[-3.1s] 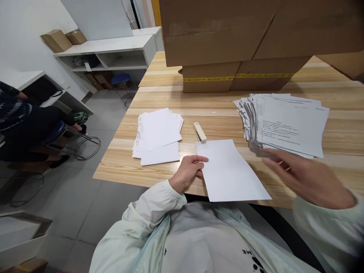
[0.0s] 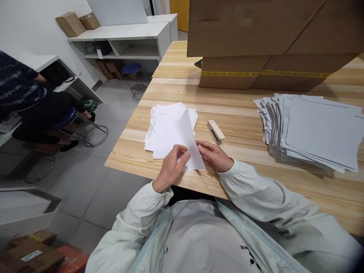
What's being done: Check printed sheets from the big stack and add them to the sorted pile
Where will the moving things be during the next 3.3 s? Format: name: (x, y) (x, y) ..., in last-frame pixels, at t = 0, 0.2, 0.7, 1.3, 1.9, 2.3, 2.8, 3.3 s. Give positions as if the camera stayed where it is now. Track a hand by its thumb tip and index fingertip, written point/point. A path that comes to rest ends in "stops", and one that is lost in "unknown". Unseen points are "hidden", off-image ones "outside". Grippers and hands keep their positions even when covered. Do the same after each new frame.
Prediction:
left hand: (189, 152)/(188, 151) (190, 150)/(186, 153) (187, 148)/(186, 151) (186, 146)/(187, 151) (187, 147)/(187, 150) (189, 148)/(188, 150) (194, 155)/(182, 141) (188, 158)/(178, 146)
right hand: (197, 148)/(191, 145) (191, 159)/(188, 146) (192, 161)/(189, 146) (191, 162)/(189, 147) (192, 158)/(190, 147) (191, 159)/(188, 149) (194, 156)/(189, 144) (190, 160)/(190, 141)

